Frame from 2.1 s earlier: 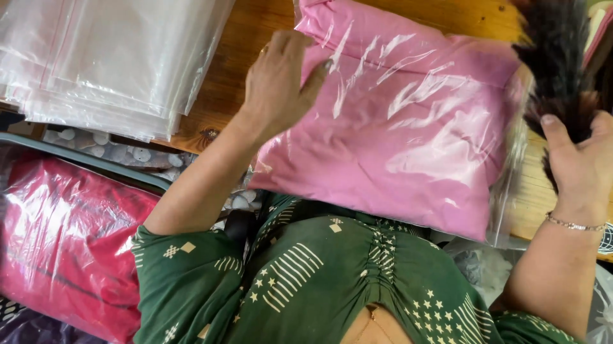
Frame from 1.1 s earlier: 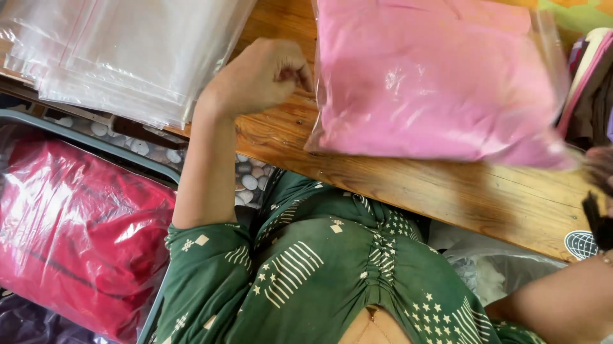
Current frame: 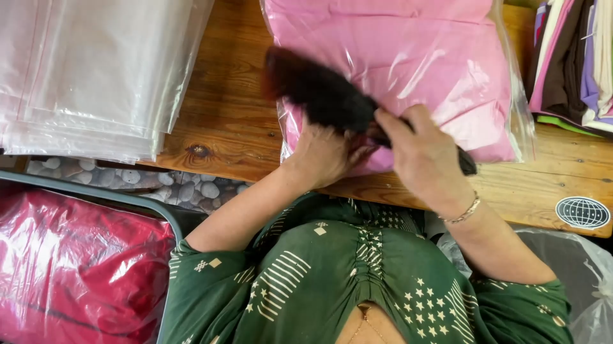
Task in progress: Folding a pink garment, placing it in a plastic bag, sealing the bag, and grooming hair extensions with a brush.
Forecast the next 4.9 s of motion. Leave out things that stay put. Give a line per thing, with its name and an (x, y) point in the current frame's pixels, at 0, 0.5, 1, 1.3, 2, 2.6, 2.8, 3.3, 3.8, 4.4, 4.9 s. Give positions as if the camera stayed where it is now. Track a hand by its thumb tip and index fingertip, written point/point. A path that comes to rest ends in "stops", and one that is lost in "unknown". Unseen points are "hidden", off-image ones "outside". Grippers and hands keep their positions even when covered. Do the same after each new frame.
pink garment in clear plastic bag: (395, 75) (374, 103) (378, 100) stops
black feather duster: (354, 110) (471, 52) (380, 37) (336, 89) (382, 118) (393, 116) (501, 103) (396, 105) (458, 89) (518, 106) (453, 95)
left hand: (369, 147)/(371, 117) (369, 157)/(364, 101) (382, 160)/(384, 111) (377, 159)/(369, 126) (384, 159)/(369, 92) (380, 153)/(360, 113) (364, 159)/(349, 108) (360, 78)/(349, 40) (370, 81)/(352, 33) (354, 85)/(336, 44) (368, 142)/(360, 82)
right hand: (406, 133)/(388, 108) (488, 91)/(479, 70) (396, 61)/(400, 64) (366, 110)/(369, 102) (402, 157)/(411, 130) (426, 159)/(422, 131) (498, 132)/(501, 113) (426, 151)/(418, 120) (453, 140)/(462, 104) (514, 135)/(523, 113) (459, 136)/(461, 109)

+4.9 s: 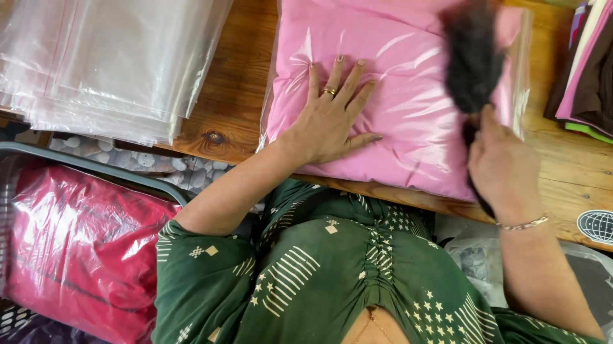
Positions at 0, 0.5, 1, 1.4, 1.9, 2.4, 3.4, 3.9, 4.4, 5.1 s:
black feather duster: (474, 96) (388, 141) (524, 95) (453, 66) (384, 31) (334, 106) (481, 48) (510, 91) (438, 104) (471, 82)
left hand: (383, 139)/(379, 77) (382, 123)/(359, 56) (393, 137)/(376, 77) (389, 164)/(386, 106) (389, 155)/(395, 102) (384, 153)/(382, 116) (389, 153)/(394, 101) (390, 155)/(392, 103) (376, 66)/(373, 31) (376, 62)/(368, 15)
right hand: (478, 138)/(482, 110) (421, 174)/(418, 144) (524, 116)/(527, 95) (468, 102)/(476, 66) (410, 40)/(394, 30) (371, 89)/(346, 90) (498, 74)/(496, 59) (528, 129)/(523, 116) (468, 152)/(462, 117) (482, 133)/(487, 99)

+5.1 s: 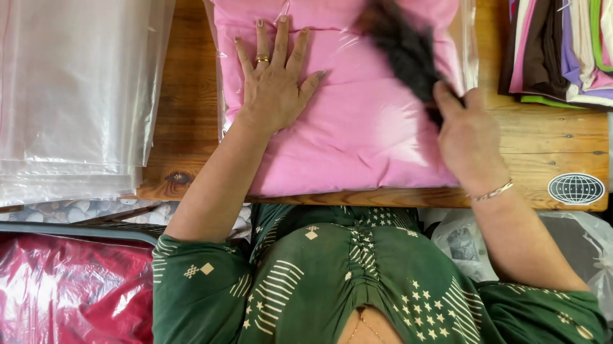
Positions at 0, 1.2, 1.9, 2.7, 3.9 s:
pink garment in clear plastic bag: (343, 88) (343, 88) (329, 113) (322, 116) (318, 107)
black feather duster: (421, 75) (511, 86) stops
left hand: (323, 74)/(306, 28) (411, 133)/(416, 77) (407, 133)/(411, 79) (451, 11)/(442, 11) outside/(436, 2)
right hand: (441, 124)/(440, 89) (441, 108)/(440, 108) (443, 56)/(447, 63) (453, 65)/(445, 58) (430, 12)/(432, 24)

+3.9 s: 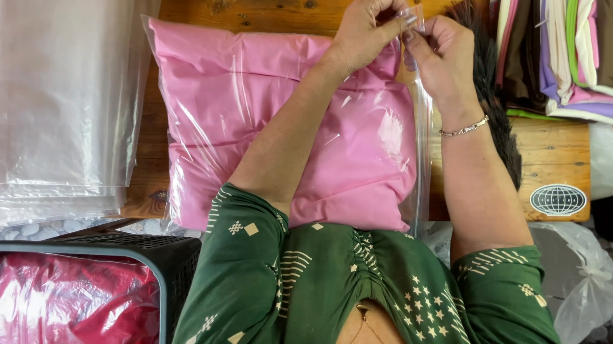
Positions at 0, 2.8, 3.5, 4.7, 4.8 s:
pink garment in clear plastic bag: (289, 132) (347, 120) (342, 113) (336, 141) (337, 136)
black feather duster: (488, 100) (463, 73) (436, 103) (428, 66) (324, 105)
left hand: (414, 19)/(407, 22) (315, 127)/(282, 75) (346, 172)/(329, 112) (344, 191)/(336, 135) (349, 177)/(342, 136)
right hand: (402, 31)/(404, 44) (445, 49)/(463, 29) (454, 160)/(456, 139) (449, 95)/(437, 72) (380, 128)/(366, 112)

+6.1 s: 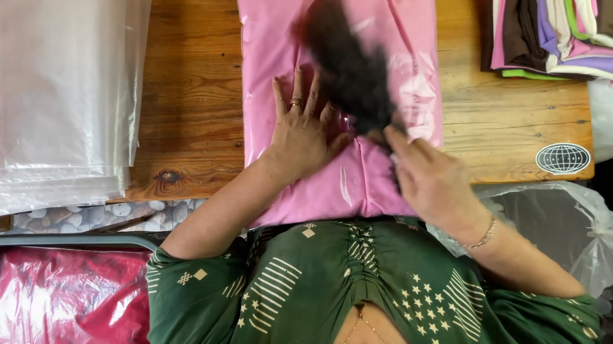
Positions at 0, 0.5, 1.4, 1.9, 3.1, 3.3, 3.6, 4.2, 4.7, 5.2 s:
pink garment in clear plastic bag: (343, 101) (343, 101) (345, 104) (338, 97) (356, 91) (355, 88) (361, 89) (357, 94) (332, 79) (327, 80)
black feather duster: (369, 103) (460, 60) (417, 24) (428, 97) (390, 21) (401, 34) (426, 83) (395, 81) (345, 132) (470, 78)
left hand: (350, 137)/(340, 94) (351, 143)/(331, 94) (351, 174)/(343, 116) (323, 99)/(303, 52) (353, 173)/(341, 111) (356, 168)/(343, 108) (354, 169)/(337, 111) (351, 174)/(332, 118) (343, 154)/(320, 143) (357, 156)/(321, 101)
right hand: (405, 153)/(393, 125) (458, 91)/(464, 53) (418, 59)/(437, 36) (465, 132)/(480, 118) (426, 42)/(412, 25) (435, 67)/(418, 39) (450, 127)/(447, 93) (438, 120)/(426, 89) (421, 165)/(397, 136) (491, 124)/(482, 95)

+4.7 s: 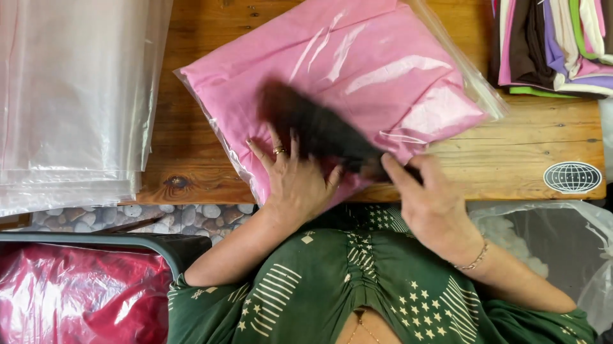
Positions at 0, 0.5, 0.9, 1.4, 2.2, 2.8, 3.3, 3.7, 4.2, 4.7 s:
pink garment in clear plastic bag: (335, 94) (330, 95) (323, 99) (332, 107) (338, 116) (338, 115) (334, 109) stops
black feather duster: (345, 145) (470, 95) (491, 82) (489, 91) (483, 69) (334, 107) (463, 62) (378, 89) (365, 115) (463, 113)
left hand: (344, 166)/(322, 154) (357, 169)/(323, 115) (347, 172)/(316, 119) (293, 46)/(261, 20) (304, 111)/(268, 61) (344, 101)/(331, 49) (345, 94)/(329, 45) (340, 94)/(328, 49) (346, 94)/(332, 46) (346, 92)/(330, 45)
right hand: (420, 179)/(397, 150) (492, 140)/(483, 112) (499, 126)/(503, 104) (412, 123)/(436, 119) (477, 93)/(510, 63) (364, 134)/(354, 105) (472, 63)/(473, 47) (395, 122)/(390, 88) (384, 145)/(377, 113) (458, 136)/(464, 104)

